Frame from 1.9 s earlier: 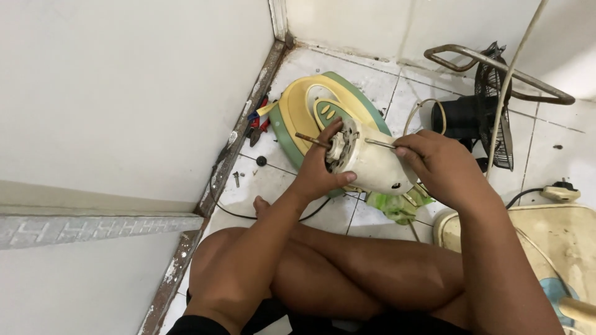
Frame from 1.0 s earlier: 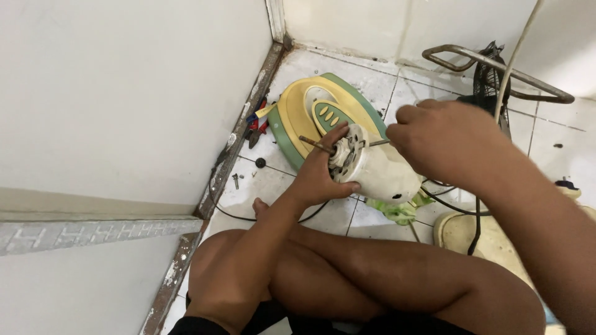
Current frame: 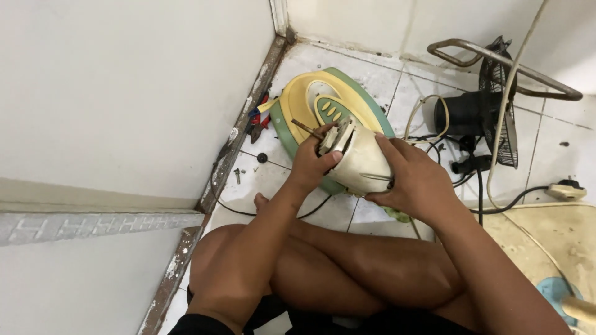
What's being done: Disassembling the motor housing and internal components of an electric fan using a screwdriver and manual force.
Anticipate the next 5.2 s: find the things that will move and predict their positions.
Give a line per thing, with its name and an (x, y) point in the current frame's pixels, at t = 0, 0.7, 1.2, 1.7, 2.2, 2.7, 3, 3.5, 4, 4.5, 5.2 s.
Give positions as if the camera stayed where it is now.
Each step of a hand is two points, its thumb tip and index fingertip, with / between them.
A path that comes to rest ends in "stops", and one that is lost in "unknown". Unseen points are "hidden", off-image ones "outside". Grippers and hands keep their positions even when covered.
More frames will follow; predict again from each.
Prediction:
cream plastic motor housing: (365, 164) (375, 172) (374, 169) (376, 161) (379, 171) (381, 178) (376, 176) (380, 173) (385, 179) (370, 163) (412, 164)
fan motor with shaft and white front plate: (335, 140) (333, 142) (335, 141) (335, 142) (337, 146) (341, 149) (339, 148) (343, 148) (345, 150) (339, 141) (294, 112)
black-handled screwdriver: (384, 179) (419, 172) (425, 172) (415, 180) (406, 153) (393, 146) (392, 149) (387, 139) (374, 131) (386, 179) (450, 175)
left hand: (344, 154)/(336, 124) (327, 175)/(340, 125) (329, 180)/(331, 109) (345, 156)/(336, 131) (343, 162)/(338, 137) (350, 173)/(343, 137) (348, 170)/(342, 136) (360, 166)/(343, 133) (353, 167)/(344, 142) (338, 153)/(336, 137) (256, 122)/(270, 103)
right hand: (368, 202)/(379, 135) (392, 210)/(398, 147) (381, 205)/(397, 148) (382, 197)/(406, 145) (408, 167)/(405, 146) (401, 158)/(395, 142) (402, 166)/(395, 146) (400, 150)/(385, 144) (404, 135)/(402, 135) (379, 209)/(386, 142) (428, 214)/(442, 143)

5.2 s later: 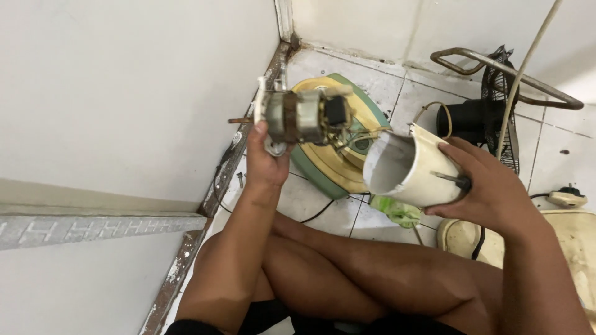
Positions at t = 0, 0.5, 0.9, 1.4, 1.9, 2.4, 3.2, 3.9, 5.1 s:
cream plastic motor housing: (415, 168) (466, 149) (448, 166) (420, 111) (402, 99) (404, 89) stops
fan motor with shaft and white front plate: (298, 116) (293, 115) (301, 120) (302, 120) (320, 130) (358, 158) (344, 152) (350, 154) (360, 179)
black-handled screwdriver: (453, 180) (526, 178) (481, 150) (438, 123) (429, 119) (428, 173) (417, 158) (413, 157) (412, 156)
left hand: (261, 125)/(275, 106) (263, 126)/(269, 115) (274, 127)/(271, 111) (273, 120)/(272, 115) (281, 127)/(301, 116) (337, 176)/(331, 124) (299, 140)/(324, 131) (320, 158)/(322, 125) (360, 210)/(357, 146)
right hand: (431, 219)/(445, 148) (465, 207)/(505, 128) (442, 198)/(483, 158) (411, 141)/(451, 104) (406, 119)/(431, 105) (396, 189)/(404, 148) (382, 177)/(407, 137) (390, 184)/(401, 142) (395, 169)/(398, 158)

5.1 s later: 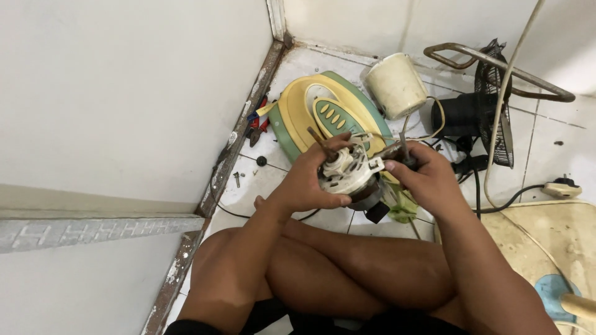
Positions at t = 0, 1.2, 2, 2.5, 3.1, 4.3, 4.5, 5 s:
fan motor with shaft and white front plate: (354, 175) (356, 164) (371, 154) (366, 154) (375, 149) (405, 140) (400, 141) (388, 145)
left hand: (353, 206)/(350, 142) (341, 188)/(322, 108) (345, 158)/(344, 132) (364, 165)/(345, 137) (350, 158)/(348, 133) (345, 170)/(352, 168) (341, 152)/(336, 133) (356, 157)/(352, 151)
right hand: (388, 165)/(391, 154) (364, 207)/(369, 160) (398, 160)/(371, 155) (390, 163)/(374, 158) (409, 154)/(375, 153) (445, 149)/(402, 140) (432, 153)/(400, 137) (380, 175)/(400, 155)

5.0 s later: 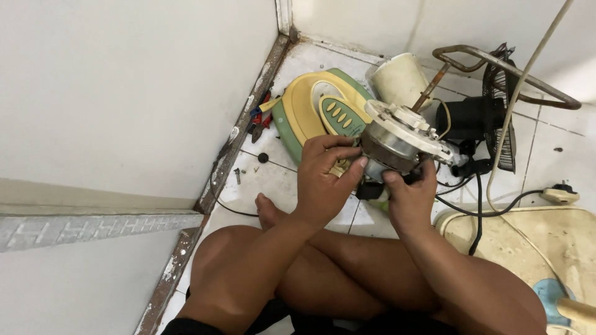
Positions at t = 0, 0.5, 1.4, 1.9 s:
fan motor with shaft and white front plate: (396, 147) (389, 144) (328, 135) (310, 128)
black-handled screwdriver: hidden hidden (424, 161) (353, 195)
left hand: (365, 159)/(360, 152) (393, 185)/(358, 131) (307, 130)/(336, 127) (281, 128)/(309, 119)
right hand: (385, 177)/(405, 157) (374, 178)/(408, 156) (418, 171)/(423, 144) (363, 210)/(351, 184)

